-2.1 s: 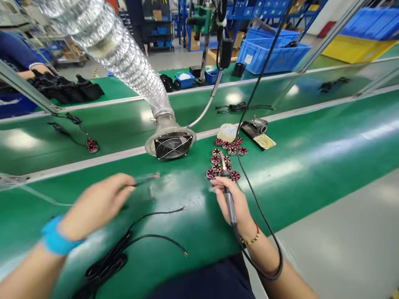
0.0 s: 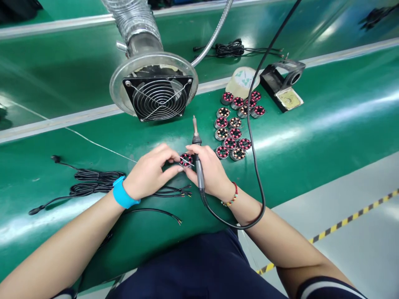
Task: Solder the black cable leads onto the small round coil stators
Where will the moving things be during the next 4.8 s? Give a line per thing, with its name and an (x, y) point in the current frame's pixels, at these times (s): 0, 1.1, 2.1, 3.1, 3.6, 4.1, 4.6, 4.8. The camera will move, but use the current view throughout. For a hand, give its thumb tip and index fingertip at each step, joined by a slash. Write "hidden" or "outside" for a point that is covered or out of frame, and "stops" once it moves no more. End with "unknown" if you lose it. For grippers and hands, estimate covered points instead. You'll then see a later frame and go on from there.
soldering iron: (199, 164) (196, 167) (211, 160) (209, 162) (215, 169) (240, 169) stops
thin silver solder wire: (103, 147) (100, 149) (89, 158) (87, 162) (87, 162) (89, 163) stops
left hand: (179, 163)/(178, 164) (172, 152)/(172, 157) (176, 164)/(173, 170) (181, 164)/(181, 171) (176, 160)/(175, 163) (175, 158)/(176, 162) stops
right hand: (185, 166)/(184, 148) (190, 168)/(180, 152) (190, 159)/(198, 139) (187, 164)/(196, 145) (196, 158)/(192, 143) (207, 161)/(204, 160) stops

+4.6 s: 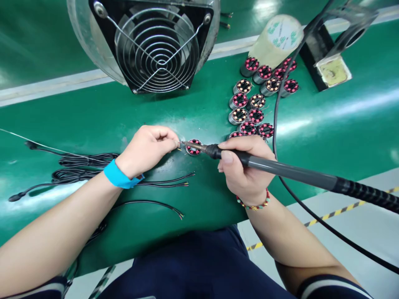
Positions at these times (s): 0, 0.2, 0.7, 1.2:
soldering iron: (274, 168) (274, 168) (237, 165) (211, 154)
coiled black cable: (85, 160) (86, 160) (84, 161) (72, 164)
thin silver solder wire: (56, 149) (57, 150) (52, 149) (28, 141)
right hand: (221, 151)/(217, 149) (221, 151)/(217, 147) (205, 146)/(202, 122) (193, 147)/(189, 125)

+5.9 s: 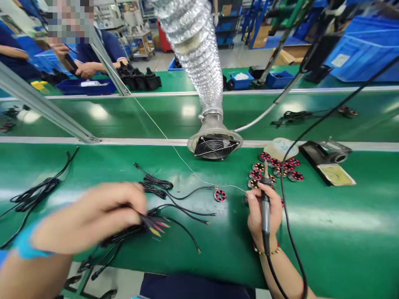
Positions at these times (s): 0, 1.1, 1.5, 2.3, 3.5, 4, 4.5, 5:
soldering iron: (266, 209) (235, 204) (229, 198) (230, 200) (234, 204) (261, 239) stops
coiled black cable: (158, 183) (165, 182) (164, 181) (167, 182) (170, 184) stops
bunch of black cables: (128, 220) (145, 197) stops
thin silver solder wire: (193, 172) (165, 163) (168, 166) (174, 168) (176, 171) stops
left hand: (138, 202)/(139, 210) (212, 185)/(212, 186) (212, 184)/(211, 187) (214, 188)/(213, 192) (211, 189)/(211, 193) stops
right hand: (250, 193)/(256, 186) (227, 194)/(226, 181) (221, 192)/(221, 178) (220, 193)/(220, 180) (225, 194)/(222, 181) (237, 218)/(242, 215) (232, 218)/(238, 214) (235, 217)/(240, 212)

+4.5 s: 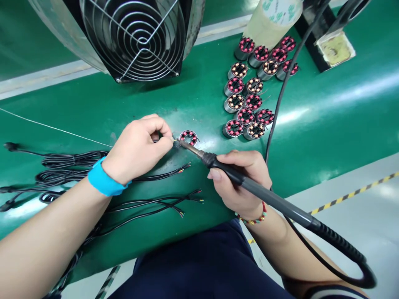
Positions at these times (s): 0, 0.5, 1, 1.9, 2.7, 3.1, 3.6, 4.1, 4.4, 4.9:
soldering iron: (259, 191) (259, 189) (223, 158) (197, 143) (208, 141) (242, 156) (252, 188) (247, 188) stops
round red coil stator: (188, 140) (188, 140) (186, 139) (182, 134) stops
coiled black cable: (70, 159) (71, 160) (68, 161) (59, 162) (60, 163) (63, 161) (65, 161) stops
thin silver solder wire: (65, 131) (67, 132) (59, 132) (38, 137) (55, 120) (56, 128) (58, 133) (64, 134) stops
left hand: (167, 138)/(169, 144) (167, 137)/(169, 144) (168, 136)/(169, 143) (172, 131)/(170, 137) (170, 135)/(177, 139) (166, 138)/(170, 142) stops
right hand: (208, 170)/(216, 161) (212, 166)/(219, 156) (194, 143)/(185, 122) (182, 136)/(170, 115) (182, 135)/(178, 104) (205, 132)/(195, 104) (205, 167)/(207, 158) (204, 168)/(205, 158) (204, 168)/(206, 157) (204, 168)/(208, 155)

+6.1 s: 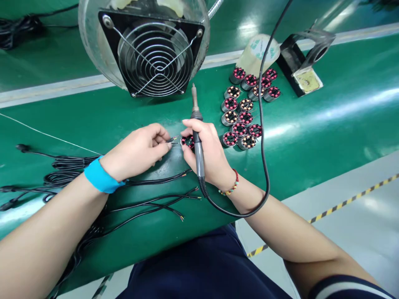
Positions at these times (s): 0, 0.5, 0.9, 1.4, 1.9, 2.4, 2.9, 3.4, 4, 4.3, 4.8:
soldering iron: (198, 149) (202, 152) (199, 154) (201, 151) (199, 154) (207, 149) (252, 145) (214, 160) (194, 156) stops
round red coil stator: (188, 142) (190, 145) (187, 145) (187, 147) (190, 144) (195, 141) (137, 109) stops
round red coil stator: (229, 140) (229, 140) (229, 140) (229, 140) (229, 140) (229, 140) (232, 137) (200, 145) (181, 151) stops
coiled black cable: (76, 164) (77, 163) (79, 162) (77, 164) (61, 184) (78, 157) (14, 124) stops
thin silver solder wire: (62, 140) (60, 149) (57, 155) (80, 130) hidden outside outside (7, 128) (51, 127) (57, 124) (53, 137)
left hand: (172, 147)/(170, 142) (177, 141)/(171, 146) (180, 138)/(174, 147) (180, 147)/(178, 157) (149, 88)/(151, 98) (64, 158)/(64, 160) (123, 144)/(136, 149) (178, 150)/(178, 162) (169, 152)/(181, 148) (173, 150)/(175, 151) (163, 134)/(164, 140)
right hand: (186, 145)/(179, 123) (191, 147)/(182, 124) (187, 149)/(177, 126) (186, 143)/(181, 124) (188, 152)/(182, 129) (191, 146)/(191, 123) (234, 138)/(227, 117) (204, 151)/(191, 136) (184, 157)/(174, 138) (184, 156)/(175, 138) (184, 156)/(176, 135)

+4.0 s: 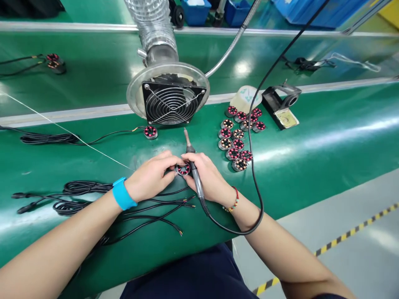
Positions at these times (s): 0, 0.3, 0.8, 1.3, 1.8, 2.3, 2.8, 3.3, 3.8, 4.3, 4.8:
soldering iron: (195, 174) (195, 174) (197, 175) (196, 178) (202, 172) (199, 173) (198, 174) (199, 174) (197, 176) (203, 171) (210, 171)
round red coil stator: (183, 169) (183, 169) (185, 169) (186, 170) (189, 164) (186, 166) (185, 168) (188, 165) (185, 167) (190, 163) (191, 163)
thin silver solder wire: (90, 146) (96, 144) (93, 154) (103, 152) (91, 161) (81, 162) (87, 158) (87, 160) (92, 156) (102, 151) (95, 161)
left hand: (174, 170)/(185, 167) (178, 168)/(179, 169) (172, 155)/(171, 159) (183, 171)/(181, 177) (174, 157)/(170, 160) (180, 163)/(176, 167) (180, 160)/(175, 166) (184, 170)/(178, 178) (176, 161)/(173, 166) (182, 177)/(178, 179) (181, 167)/(176, 166)
right hand: (186, 175)/(179, 158) (186, 174)/(180, 159) (187, 174)/(182, 157) (187, 174)/(180, 159) (190, 169)/(187, 153) (188, 173)/(185, 156) (186, 173)/(183, 156) (186, 171)/(186, 154) (187, 174)/(183, 157) (197, 170)/(189, 151) (193, 169)/(196, 149)

